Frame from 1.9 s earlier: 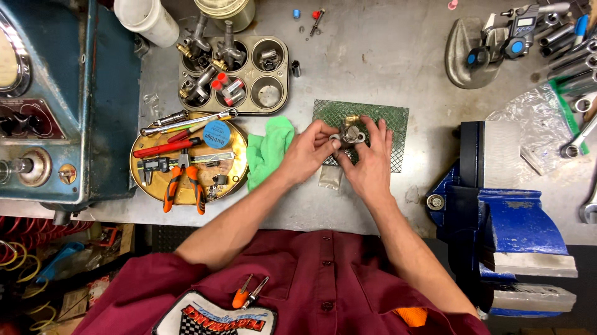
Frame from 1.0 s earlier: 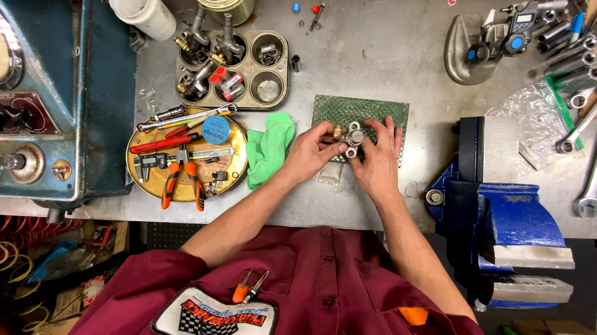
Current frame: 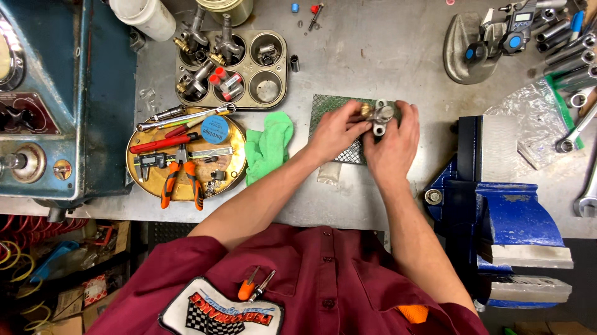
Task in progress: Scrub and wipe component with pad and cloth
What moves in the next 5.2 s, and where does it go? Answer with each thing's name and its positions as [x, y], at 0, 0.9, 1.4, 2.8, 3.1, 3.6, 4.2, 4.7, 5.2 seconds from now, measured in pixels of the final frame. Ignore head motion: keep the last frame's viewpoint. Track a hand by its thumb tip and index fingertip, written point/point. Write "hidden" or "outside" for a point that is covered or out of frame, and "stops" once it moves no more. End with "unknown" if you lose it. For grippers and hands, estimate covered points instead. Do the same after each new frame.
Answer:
steel fuel injector with brass fitting: [381, 114] [384, 142] [337, 127] [376, 107] [374, 106] [374, 107] [337, 107] [369, 133] [351, 142]
left hand: [369, 125]/[365, 110] [371, 151]/[368, 138] [328, 137]/[324, 127] [364, 118]/[361, 107] [360, 118]/[358, 106] [361, 117]/[357, 107] [327, 118]/[322, 108] [355, 144]/[352, 131] [337, 152]/[334, 139]
right hand: [372, 129]/[386, 121] [375, 155]/[388, 140] [333, 141]/[344, 130] [366, 123]/[379, 119] [365, 122]/[377, 115] [364, 123]/[377, 114] [333, 125]/[342, 110] [360, 150]/[376, 124] [345, 155]/[355, 141]

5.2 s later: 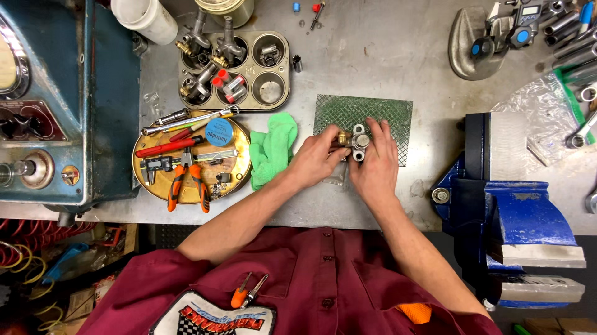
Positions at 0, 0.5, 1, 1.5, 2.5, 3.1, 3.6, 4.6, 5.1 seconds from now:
steel fuel injector with brass fitting: [358, 141] [351, 125] [376, 109] [354, 101] [374, 143] [338, 136] [372, 111] [347, 138] [402, 145]
green microfiber cloth: [271, 149] [271, 149] [271, 149] [271, 149] [271, 149] [271, 149] [271, 149] [271, 149] [274, 170]
left hand: [345, 151]/[341, 139] [340, 136]/[336, 126] [362, 118]/[358, 108] [343, 111]/[338, 102] [358, 153]/[356, 142] [327, 146]/[325, 134] [358, 122]/[353, 111] [334, 148]/[334, 131] [293, 136]/[283, 122]
right hand: [353, 154]/[363, 140] [347, 141]/[357, 125] [369, 127]/[379, 108] [350, 118]/[358, 104] [365, 156]/[375, 141] [334, 148]/[344, 135] [363, 126]/[375, 108] [330, 150]/[356, 107] [423, 148]/[387, 136]

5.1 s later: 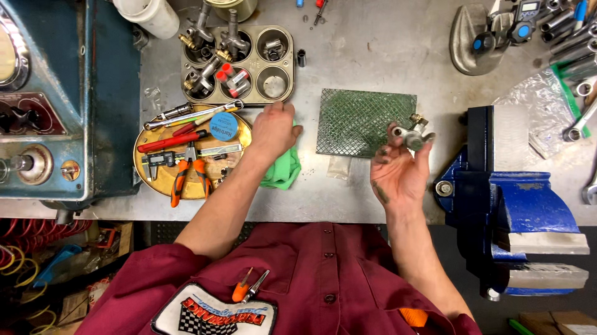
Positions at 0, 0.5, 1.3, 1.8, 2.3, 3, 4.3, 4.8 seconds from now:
steel fuel injector with brass fitting: [410, 136] [383, 131] [341, 149] [337, 155] [350, 149] [352, 159] [369, 164] [357, 149]
green microfiber cloth: [279, 165] [337, 140] [243, 162] [277, 167] [300, 188] [281, 176] [291, 166] [303, 148]
left hand: [299, 130]/[289, 116] [310, 128]/[315, 121] [198, 121]/[221, 121] [245, 130]/[268, 126] [289, 176]/[291, 168] [246, 163]/[256, 155] [314, 165]/[327, 156] [307, 140]/[326, 141]
right hand: [432, 139]/[395, 127] [396, 127]/[354, 124] [351, 141]/[328, 137] [327, 154]/[325, 141] [346, 159]/[358, 134] [382, 144]/[358, 130] [382, 140]/[369, 138] [365, 127]/[354, 122]

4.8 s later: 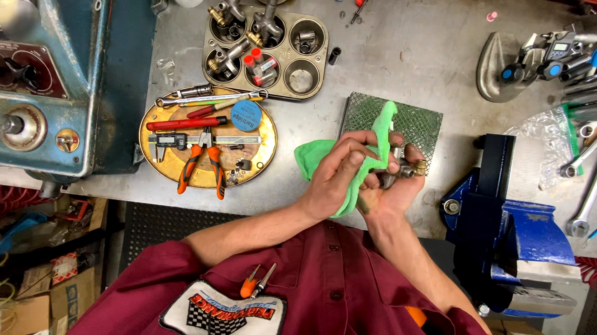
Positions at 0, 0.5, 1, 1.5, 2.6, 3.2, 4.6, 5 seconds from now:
steel fuel injector with brass fitting: [399, 168] [391, 167] [393, 163] [379, 175] [353, 181] [352, 174] [372, 152] [375, 154]
green microfiber cloth: [354, 163] [342, 166] [348, 165] [342, 168] [341, 159] [323, 168] [332, 173] [323, 168]
left hand: [361, 155]/[378, 158] [331, 129]/[340, 124] [363, 159]/[373, 136] [361, 138]/[374, 125] [358, 158]/[366, 147] [340, 129]/[340, 136] [344, 142]/[334, 154] [325, 118]/[321, 141]
right hand: [412, 148]/[401, 141] [406, 149]/[396, 140] [402, 147]/[392, 136] [392, 158]/[374, 154] [360, 173]/[345, 164] [365, 162]/[340, 176] [358, 154]/[369, 151] [368, 155]/[387, 146]

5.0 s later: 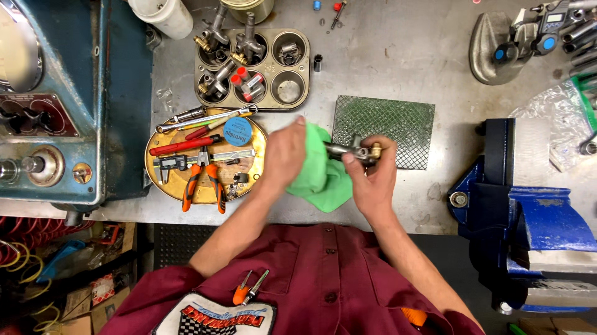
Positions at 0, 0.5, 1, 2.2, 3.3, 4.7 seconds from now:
steel fuel injector with brass fitting: [355, 152] [350, 162] [349, 168] [332, 174] [279, 111] [284, 38]
green microfiber cloth: [319, 171] [326, 169] [327, 160] [301, 157] stops
left hand: [303, 122]/[304, 145] [332, 157]/[340, 136] [348, 155]/[346, 148] [344, 186]/[344, 166] [251, 137]/[238, 119] [209, 66]/[206, 55]
right hand: [347, 153]/[367, 142] [350, 150]/[349, 153] [355, 151]/[345, 159] [344, 169]/[345, 140] [278, 112]/[283, 97] [292, 25]/[293, 13]

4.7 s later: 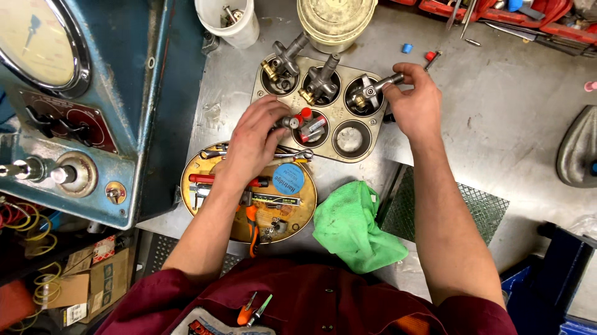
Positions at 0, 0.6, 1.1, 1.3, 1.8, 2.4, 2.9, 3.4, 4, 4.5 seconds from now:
steel fuel injector with brass fitting: [285, 123] [306, 167] [358, 234] [374, 252] [433, 278] [465, 278] [477, 277] [483, 265] [480, 233] [477, 228]
left hand: [291, 130]/[290, 114] [317, 183]/[320, 163] [373, 270]/[382, 244] [390, 282]/[398, 268] [445, 305]/[460, 294] outside outside outside [464, 247]/[462, 211] [500, 246]/[498, 226]
right hand: [389, 86]/[393, 70] [384, 148]/[390, 129] outside/[323, 322] [394, 298]/[409, 290] [449, 307]/[466, 303] [482, 302]/[503, 300] [491, 298]/[513, 297] [497, 287]/[519, 285] [528, 274]/[537, 265] [458, 258]/[470, 247]

